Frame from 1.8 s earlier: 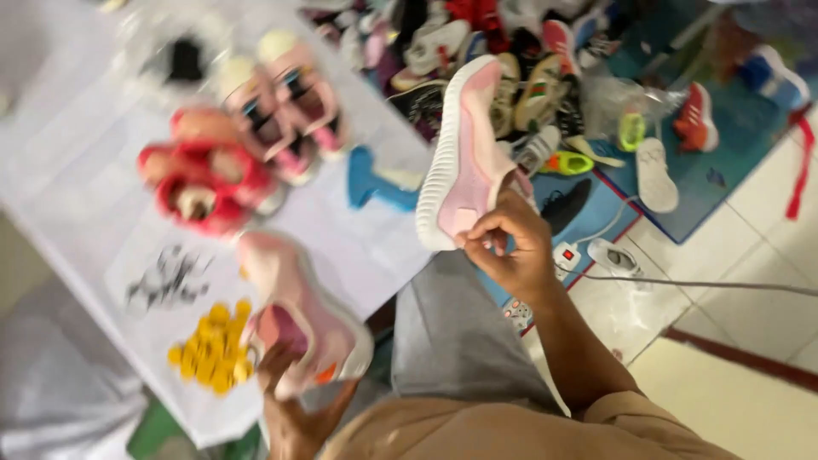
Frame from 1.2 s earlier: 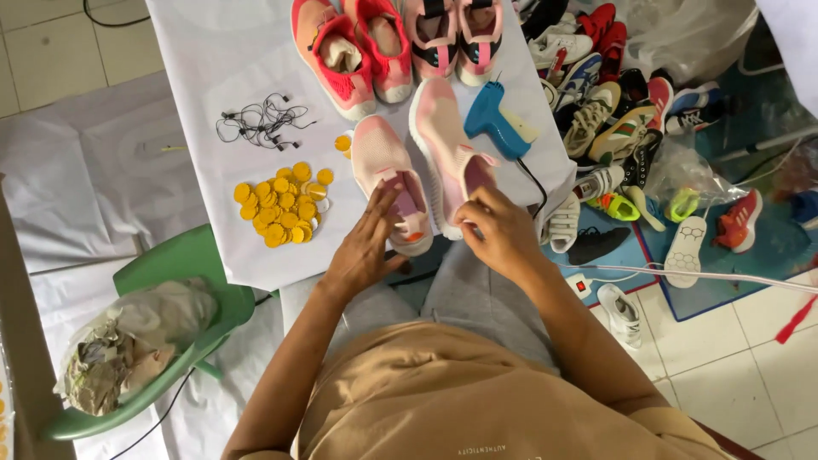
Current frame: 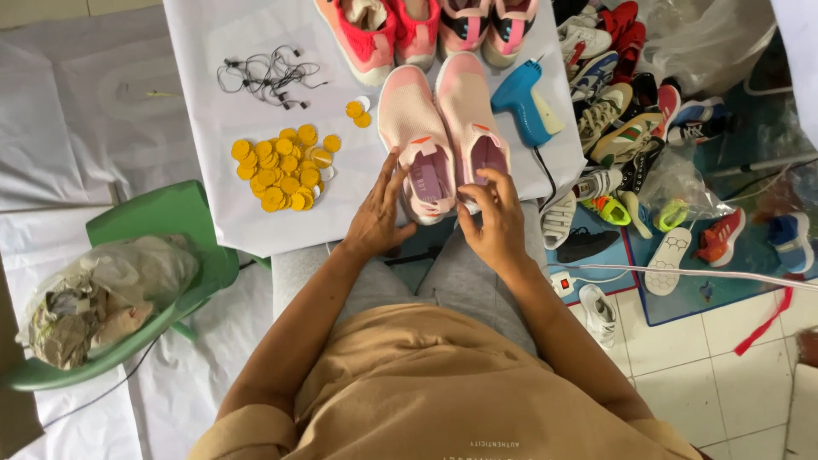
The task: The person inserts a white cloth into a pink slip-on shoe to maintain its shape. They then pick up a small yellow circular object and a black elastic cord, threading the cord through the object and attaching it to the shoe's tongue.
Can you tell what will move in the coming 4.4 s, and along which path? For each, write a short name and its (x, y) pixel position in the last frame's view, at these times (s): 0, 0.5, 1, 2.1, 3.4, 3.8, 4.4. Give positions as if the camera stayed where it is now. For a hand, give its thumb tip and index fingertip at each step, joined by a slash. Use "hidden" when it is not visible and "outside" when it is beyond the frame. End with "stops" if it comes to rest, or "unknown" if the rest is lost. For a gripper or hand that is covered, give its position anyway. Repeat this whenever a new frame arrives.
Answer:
pink slip-on shoe: (417, 143) (420, 138) (431, 156) (417, 166) (401, 181) stops
pink slip-on shoe: (472, 130) (463, 157) stops
left hand: (413, 221)/(408, 162) (421, 220)/(417, 177) (418, 201)/(413, 173) (412, 188)/(420, 145) (404, 197)/(409, 182) (407, 192)/(401, 181) (402, 184)/(396, 187)
right hand: (458, 204)/(459, 192) (385, 202)/(381, 193) (443, 188)/(449, 161) (430, 181)/(432, 146) (412, 182)/(408, 185) stops

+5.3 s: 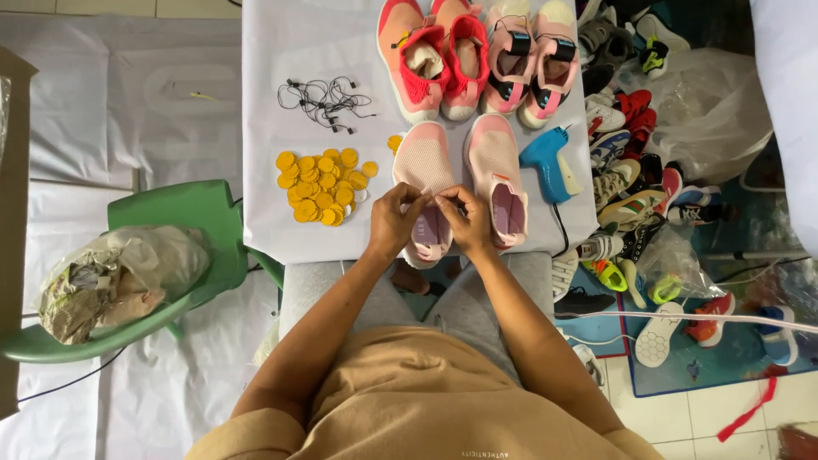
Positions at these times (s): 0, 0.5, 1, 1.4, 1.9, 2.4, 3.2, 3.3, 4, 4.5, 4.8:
left hand: (429, 201)/(420, 202) (420, 205)/(431, 196) (414, 217)/(425, 200) stops
right hand: (435, 200)/(435, 201) (431, 207)/(432, 206) (424, 216)/(424, 206) (420, 209)/(428, 195) (423, 202)/(423, 200) (421, 209)/(429, 209) (424, 212)/(427, 205) (425, 212)/(426, 208) (421, 219)/(427, 204) stops

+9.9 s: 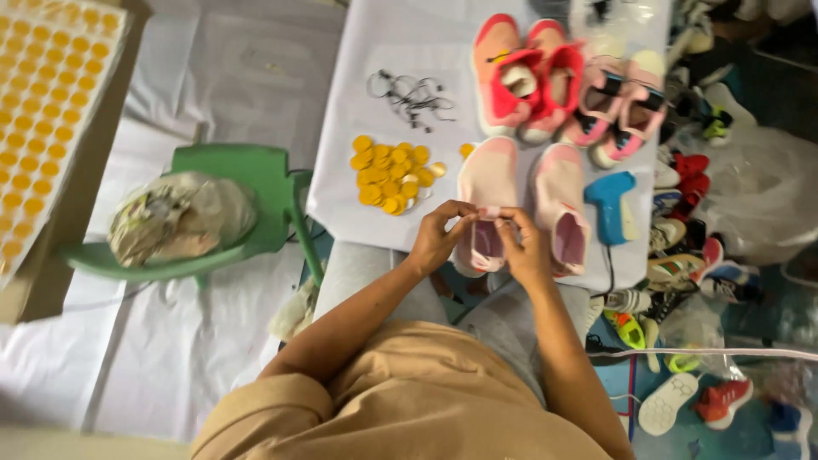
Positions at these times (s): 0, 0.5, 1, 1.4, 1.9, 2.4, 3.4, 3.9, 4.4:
pink slip-on shoe: (486, 204) (490, 181) stops
crumpled newspaper wad: (142, 226) (142, 226) (142, 226) (118, 211) (125, 206) (95, 231) (231, 248) (231, 253) (209, 256)
off-white stuffing wad: (189, 244) (189, 244) (189, 244) (189, 244) (189, 244) (189, 244) (196, 223) (167, 216) (155, 239)
left hand: (473, 218)/(474, 219) (325, 223)/(339, 231) (201, 227)/(191, 214) (163, 233)/(167, 221) (151, 231)/(95, 209) (128, 258)/(65, 233) (212, 228)/(191, 209) (165, 224)/(149, 214) (110, 216)/(144, 212)
right hand: (497, 225)/(493, 218) (481, 196)/(510, 166) (291, 255)/(278, 208) (256, 291)/(244, 258) (280, 279)/(272, 255) (265, 269)/(271, 230) (273, 232)/(268, 216) (282, 237)/(274, 219) (280, 238)/(268, 235)

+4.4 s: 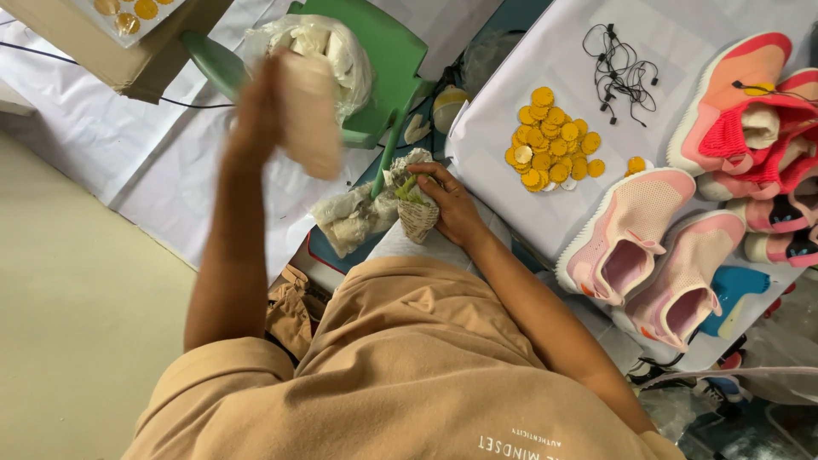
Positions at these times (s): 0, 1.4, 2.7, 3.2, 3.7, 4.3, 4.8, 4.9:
crumpled newspaper wad: (413, 195) (304, 52) (509, 83) stops
off-white stuffing wad: (311, 115) (461, 171) (536, 245) (702, 288) (710, 267) (659, 234) (647, 256) (641, 250)
left hand: (287, 67)/(312, 78) (303, 93)/(302, 67) (487, 210)/(499, 178) (683, 282)/(688, 249) (708, 288)/(712, 251) (654, 204)/(643, 217) (690, 254)/(657, 246) (682, 241)/(655, 226)
right hand: (420, 183)/(409, 171) (471, 179)/(458, 137) (528, 249)/(527, 222) (684, 287)/(711, 275) (713, 293)/(695, 271) (629, 255)/(656, 237) (574, 258)/(591, 234) (564, 260)/(591, 239)

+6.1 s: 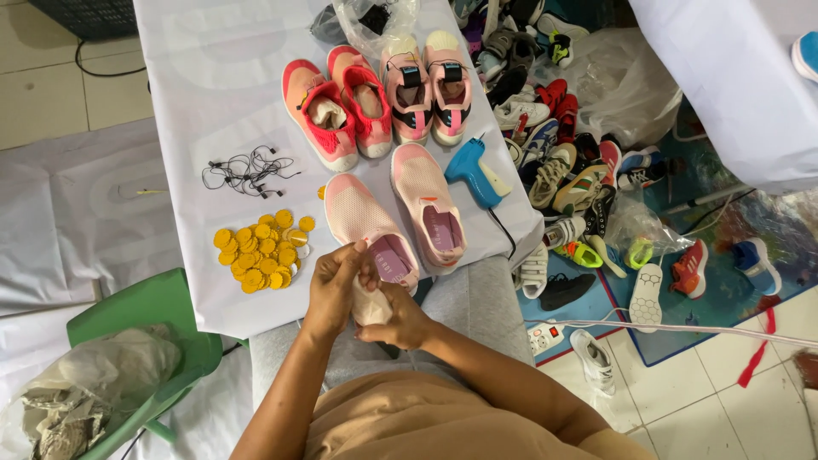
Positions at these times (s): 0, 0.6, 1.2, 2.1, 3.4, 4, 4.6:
off-white stuffing wad: (368, 296) (366, 290) (349, 277) (376, 251) stops
left hand: (361, 241)/(365, 279) (357, 247)/(368, 259) (322, 234)/(335, 244) (369, 249)/(385, 251) stops
right hand: (358, 333)/(361, 314) (361, 325)/(354, 308) (346, 314)/(352, 270) (371, 278)/(383, 244) stops

